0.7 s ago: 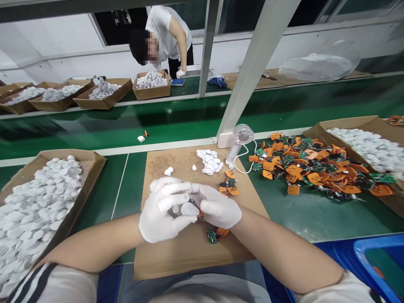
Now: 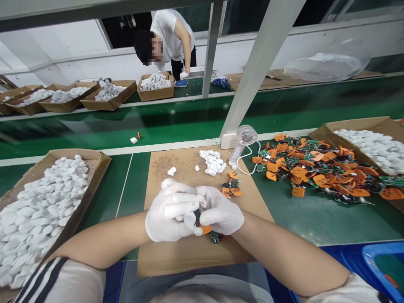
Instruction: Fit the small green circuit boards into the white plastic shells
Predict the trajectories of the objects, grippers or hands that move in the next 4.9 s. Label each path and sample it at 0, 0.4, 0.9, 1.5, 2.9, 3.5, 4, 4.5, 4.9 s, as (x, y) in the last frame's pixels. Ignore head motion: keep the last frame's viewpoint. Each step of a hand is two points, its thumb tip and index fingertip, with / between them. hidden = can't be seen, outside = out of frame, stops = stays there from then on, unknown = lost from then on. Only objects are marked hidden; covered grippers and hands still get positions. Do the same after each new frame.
white shell with circuit board and orange cover: hidden hidden hidden hidden hidden hidden hidden (117, 207) (127, 206)
left hand: (199, 225)/(203, 198) (197, 218)/(201, 199) (187, 201)/(191, 193) (191, 203)/(189, 183) (192, 207)/(196, 195) (195, 206)/(195, 192) (195, 212)/(200, 201) (193, 206)/(196, 206) (195, 207)/(201, 199)
right hand: (200, 223)/(204, 207) (194, 214)/(206, 201) (190, 208)/(208, 204) (193, 200)/(206, 196) (186, 221)/(193, 212) (191, 207)/(190, 208) (185, 212)/(192, 216) (185, 215)/(195, 215) (187, 213)/(201, 212)

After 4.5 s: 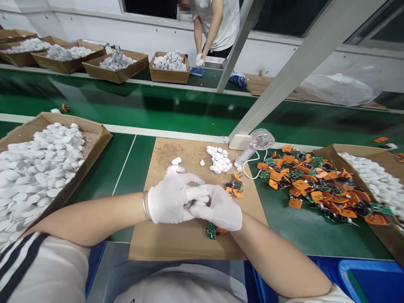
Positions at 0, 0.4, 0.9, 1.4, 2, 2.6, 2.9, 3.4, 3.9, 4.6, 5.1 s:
white shell with circuit board and orange cover: hidden hidden hidden hidden (190, 157) (173, 125) (167, 121) stops
white plastic shell: (178, 160) (178, 160) (178, 160) (178, 160) (178, 160) (178, 160) (180, 160) (191, 180) (197, 177) (223, 178) hidden
small white plastic button: (202, 162) (202, 162) (202, 162) (202, 162) (202, 162) (198, 166) (198, 169) (197, 177) (199, 175) hidden hidden
left hand: (199, 200)/(201, 200) (201, 202)/(207, 195) (205, 208)/(205, 198) (198, 197)/(208, 184) (180, 142)/(184, 136) (174, 135)/(166, 129) (177, 163)/(178, 163) (195, 181)/(195, 177) (195, 182)/(189, 177) (202, 198)/(202, 187) (205, 190)/(199, 173)
right hand: (190, 207)/(200, 209) (192, 206)/(207, 208) (194, 206)/(202, 207) (208, 195)/(199, 188) (220, 157)/(215, 149) (203, 171)/(196, 169) (206, 166)/(199, 164) (196, 179)/(192, 171) (200, 176)/(198, 169) (221, 169)/(222, 158) (214, 229)/(188, 163)

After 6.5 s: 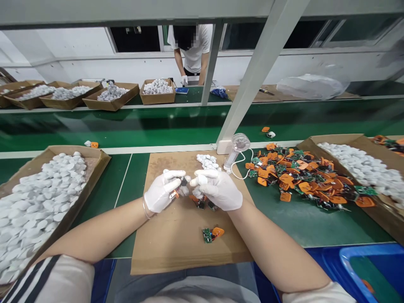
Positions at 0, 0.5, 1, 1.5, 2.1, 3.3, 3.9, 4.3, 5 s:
green circuit board with orange cover: (181, 184) (179, 180) (185, 186) (183, 185) (183, 194) (188, 202) (183, 198) stops
white plastic shell: (196, 192) (190, 187) (195, 188) (187, 194) (189, 191) (189, 196) (188, 195) (189, 198) (188, 201)
left hand: (181, 179)/(182, 173) (180, 174)/(184, 169) (185, 185)/(189, 178) (185, 187)/(188, 177) (187, 194)/(191, 185) (194, 203)/(192, 196) (188, 198)/(188, 188) (190, 199)/(190, 191) (188, 197)/(192, 192)
right hand: (201, 186)/(195, 175) (195, 185)/(190, 174) (194, 179)/(194, 174) (187, 200)/(187, 193) (189, 195)/(193, 188) (186, 203)/(190, 185) (189, 197)/(185, 180) (186, 198)/(186, 185) (189, 197)/(189, 187)

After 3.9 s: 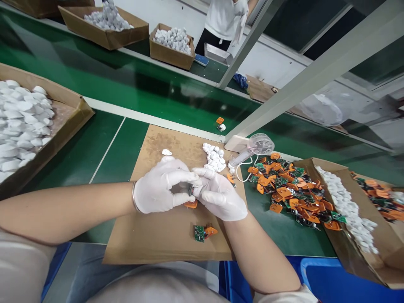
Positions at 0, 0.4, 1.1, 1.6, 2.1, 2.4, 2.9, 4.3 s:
green circuit board with orange cover: (191, 194) (191, 196) (193, 197) (195, 197) (193, 202) (198, 200) (194, 201) (199, 218)
white plastic shell: (196, 190) (195, 194) (195, 198) (190, 194) (186, 204) (187, 205) (193, 202) (189, 209)
left hand: (193, 192)/(197, 182) (193, 193)/(197, 185) (192, 191)/(200, 187) (192, 203)/(200, 186) (193, 200)/(196, 197) (195, 202)/(191, 200) (196, 197)/(196, 194) unknown
right hand: (201, 196)/(194, 171) (194, 195)/(192, 176) (202, 196)/(198, 180) (199, 200)/(192, 182) (183, 211)/(188, 203) (186, 218)/(187, 200) (191, 203)/(190, 194) (201, 211)/(198, 189)

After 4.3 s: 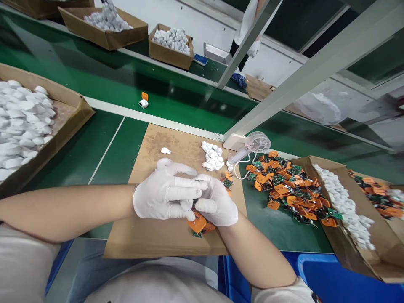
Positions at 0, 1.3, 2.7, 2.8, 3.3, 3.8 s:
green circuit board with orange cover: (196, 212) (196, 196) (191, 195) (191, 198) (193, 197) (196, 203)
white plastic shell: (186, 204) (192, 188) (185, 196) (185, 197) (186, 200) (190, 194)
right hand: (198, 206)/(195, 185) (199, 190)/(200, 181) (184, 207)/(185, 198) (182, 214)/(185, 198) (176, 204)/(186, 202) (191, 196)/(186, 190)

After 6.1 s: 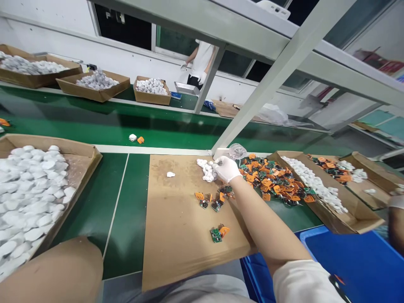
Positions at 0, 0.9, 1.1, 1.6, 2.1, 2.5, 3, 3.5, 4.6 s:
white plastic shell: (170, 174) (170, 175) (170, 175) (199, 183) (203, 184) (209, 185) (213, 187) (221, 184) hidden
green circuit board with orange cover: (202, 199) (202, 199) (202, 199) (202, 199) (202, 199) (202, 199) (202, 199) (200, 203) (201, 190)
right hand: (214, 164)/(213, 164) (211, 174)/(209, 174) (207, 179)/(205, 177) (204, 185)/(199, 180) (205, 191)/(199, 179) (207, 194)/(201, 184) (205, 189)/(202, 187) (214, 177)/(208, 172) (208, 193)/(198, 196)

